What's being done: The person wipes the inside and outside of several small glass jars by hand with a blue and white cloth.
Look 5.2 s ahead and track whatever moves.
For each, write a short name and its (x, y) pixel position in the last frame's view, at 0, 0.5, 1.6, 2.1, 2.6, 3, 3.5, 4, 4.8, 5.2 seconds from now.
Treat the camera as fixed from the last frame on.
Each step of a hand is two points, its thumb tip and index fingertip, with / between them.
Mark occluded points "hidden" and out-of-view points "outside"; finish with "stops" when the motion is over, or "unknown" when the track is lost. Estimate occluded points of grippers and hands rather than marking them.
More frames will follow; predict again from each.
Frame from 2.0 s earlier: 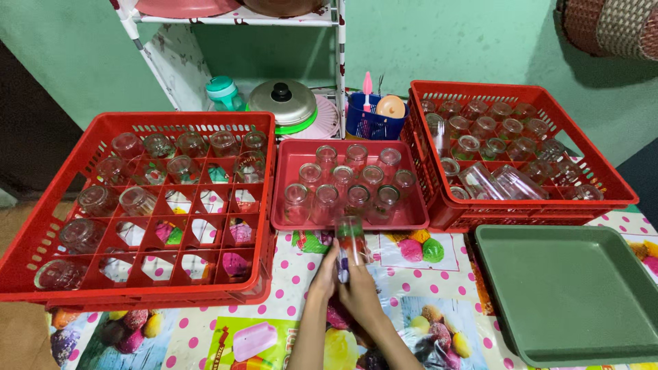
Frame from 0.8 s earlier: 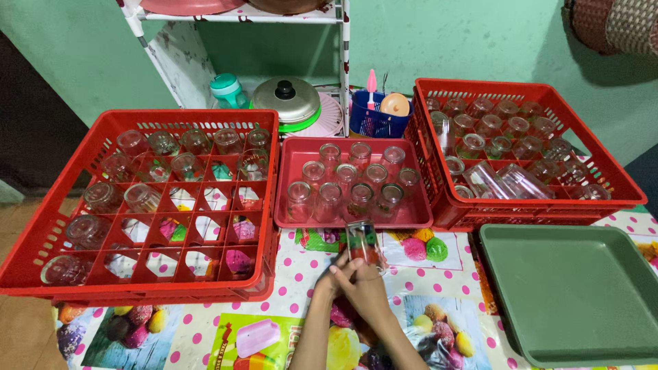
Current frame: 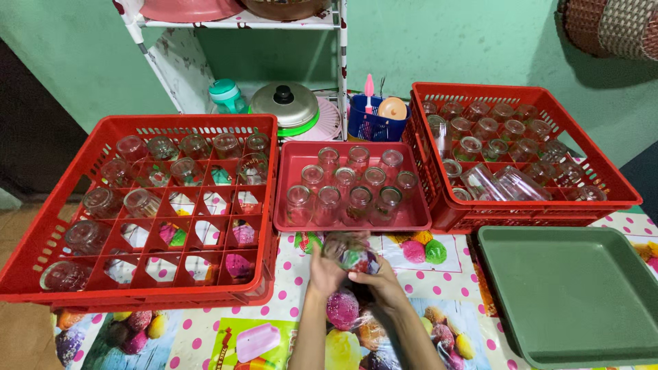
clear glass jar: (350, 254) (358, 258) (352, 259) (373, 240) (335, 252) (349, 259) (349, 258) (351, 257) (354, 251) (362, 248)
blue and white cloth: (362, 262) (388, 243) (374, 251) (392, 248) (335, 275) (345, 276) (351, 269) (350, 268) (368, 258) (369, 255)
left hand: (313, 239)/(350, 233) (335, 243)/(352, 238) (341, 242)/(354, 239) (343, 245)/(356, 226) (318, 242)/(347, 232) (344, 258)/(357, 246) (340, 255)/(357, 239) (349, 252)/(354, 236) (343, 246)/(353, 235) (360, 249)/(353, 233)
right hand: (353, 278)/(352, 253) (371, 251)/(387, 236) (359, 263)/(373, 245) (382, 247)/(379, 242) (318, 299)/(331, 274) (323, 292)/(337, 271) (336, 279)/(339, 264) (332, 284)/(340, 261) (358, 258)/(356, 253) (365, 258)/(364, 248)

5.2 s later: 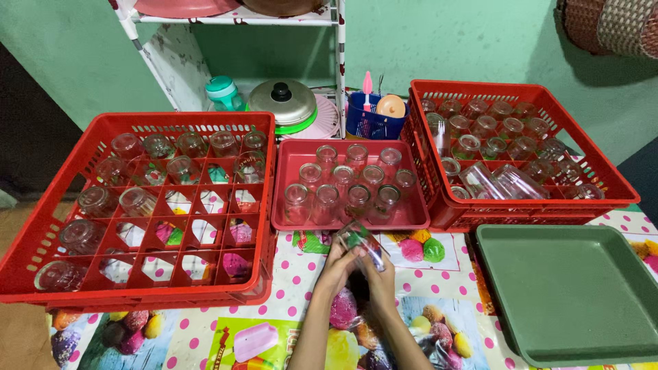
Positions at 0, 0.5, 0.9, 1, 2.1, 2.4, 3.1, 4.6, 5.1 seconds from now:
clear glass jar: (361, 246) (362, 251) (354, 244) (343, 240) (365, 264) (363, 269) (339, 242) (344, 248) (357, 254)
blue and white cloth: (368, 253) (362, 258) (359, 257) (354, 257) (389, 251) (384, 257) (343, 258) (363, 254) (378, 248)
left hand: (358, 247)/(351, 230) (353, 251)/(358, 230) (342, 242)/(341, 222) (328, 236)/(332, 219) (355, 260)/(364, 246) (353, 269)/(363, 253) (324, 237)/(348, 241) (337, 243)/(354, 241) (341, 245)/(359, 246)
right hand: (364, 256)/(362, 246) (380, 262)/(366, 250) (356, 264)/(354, 250) (348, 269)/(347, 260) (379, 247)/(379, 235) (375, 259)/(374, 245) (332, 283)/(328, 259) (354, 264)/(354, 243) (373, 251)/(369, 234)

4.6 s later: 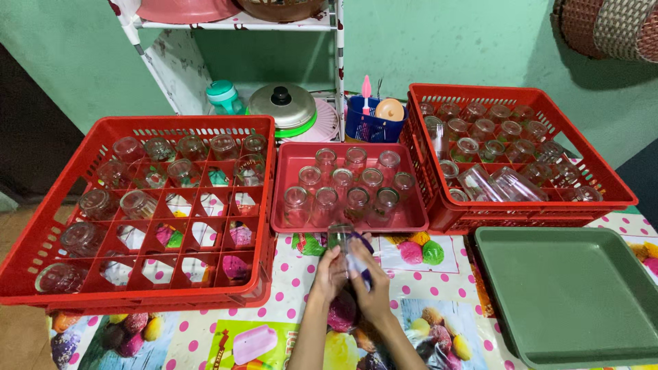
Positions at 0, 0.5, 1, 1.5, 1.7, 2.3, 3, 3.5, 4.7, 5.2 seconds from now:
clear glass jar: (342, 252) (356, 257) (358, 258) (344, 242) (352, 249) (367, 257) (366, 260) (366, 256) (364, 245) (360, 245)
blue and white cloth: (361, 257) (376, 251) (379, 245) (368, 257) (384, 257) (381, 246) (393, 249) (385, 256) (381, 259) (361, 264)
left hand: (336, 247)/(352, 244) (339, 248)/(358, 250) (344, 249)/(367, 258) (333, 244)/(356, 230) (351, 265)/(345, 228) (381, 277)/(369, 252) (384, 267)/(362, 235) (380, 262)/(356, 235) (354, 249)/(329, 222) (360, 253)/(362, 244)
right hand: (352, 267)/(352, 246) (371, 254)/(367, 237) (375, 255)/(371, 230) (360, 258)/(361, 253) (381, 251)/(382, 248) (397, 243)/(380, 241) (410, 242)/(391, 234) (390, 243)/(376, 249) (374, 256)/(375, 247) (360, 278)/(352, 257)

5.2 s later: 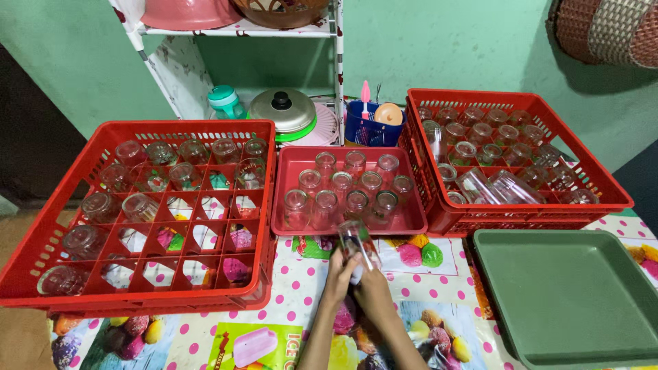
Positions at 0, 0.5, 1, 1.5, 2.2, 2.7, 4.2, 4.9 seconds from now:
clear glass jar: (358, 248) (358, 254) (361, 255) (358, 258) (330, 240) (356, 268) (357, 265) (353, 255)
blue and white cloth: (359, 266) (359, 266) (361, 268) (359, 267) (388, 255) (366, 250) (369, 251) (367, 255)
left hand: (358, 255)/(360, 246) (352, 261)/(371, 254) (370, 263)/(363, 243) (358, 263)/(360, 247) (310, 243)/(338, 238) (361, 257)/(368, 264) (346, 253)/(361, 250) (346, 250)/(349, 242)
right hand: (358, 280)/(350, 260) (346, 286)/(350, 261) (334, 296)/(348, 265) (375, 264)/(367, 256) (407, 253)/(390, 250) (362, 260)/(362, 238) (358, 262)/(363, 237) (361, 264)/(364, 243)

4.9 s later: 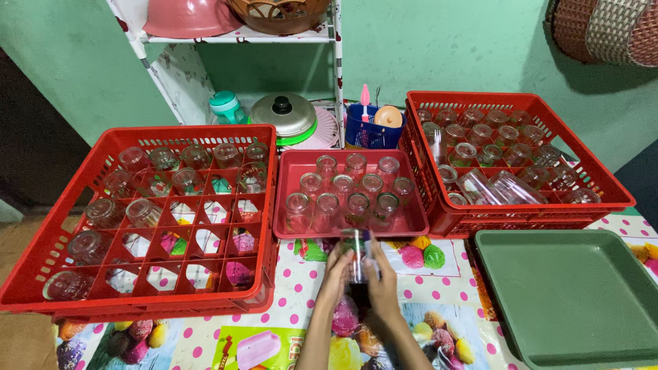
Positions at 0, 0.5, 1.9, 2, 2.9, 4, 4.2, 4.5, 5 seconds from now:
clear glass jar: (357, 257) (349, 252) (347, 250) (342, 246) (363, 257) (357, 255) (355, 254) (373, 270) (344, 264)
blue and white cloth: (370, 257) (351, 250) (372, 255) (369, 256) (365, 275) (364, 265) (386, 257) (398, 254) (352, 246)
left hand: (349, 252)/(352, 243) (341, 251)/(350, 243) (330, 242)/(356, 253) (328, 246)/(349, 245) (354, 261)/(376, 259) (335, 247)/(360, 244) (323, 252)/(333, 243) (362, 267)/(364, 258) (337, 251)/(346, 241)
right hand: (365, 265)/(367, 245) (360, 269)/(359, 247) (374, 255)/(362, 249) (361, 263)/(362, 246) (358, 280)/(361, 261) (349, 276)/(350, 256) (368, 264)/(369, 256) (382, 252)/(386, 252) (348, 272)/(346, 248)

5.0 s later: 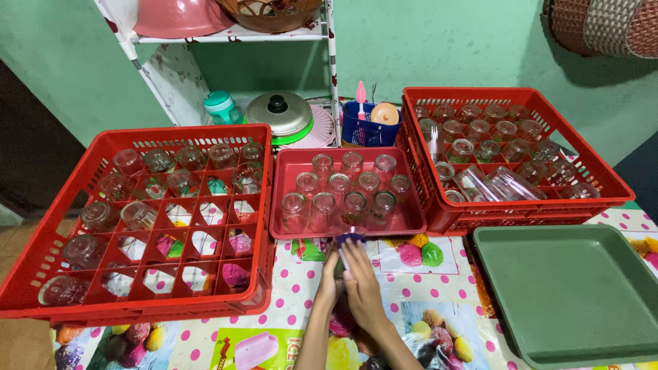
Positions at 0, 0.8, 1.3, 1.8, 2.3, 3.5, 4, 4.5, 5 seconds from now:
clear glass jar: (341, 264) (359, 269) (356, 259) (357, 258) (341, 261) (369, 271) (362, 268) (358, 265) (355, 258)
blue and white cloth: (349, 246) (380, 261) (362, 268) (354, 273) (347, 273) (375, 250) (374, 250) (365, 247) (364, 272)
left hand: (333, 251)/(343, 240) (313, 246)/(358, 252) (349, 251)/(351, 243) (362, 257)/(362, 255) (338, 245)/(341, 244) (357, 254)/(372, 254) (345, 249)/(363, 252) (357, 258)/(362, 254) (340, 253)/(339, 242)
right hand: (345, 273)/(343, 248) (379, 254)/(376, 266) (382, 257)/(360, 256) (330, 291)/(349, 259) (358, 273)/(351, 253) (392, 254)/(382, 249) (390, 249)/(377, 237) (367, 260)/(364, 242) (376, 256)/(358, 253)

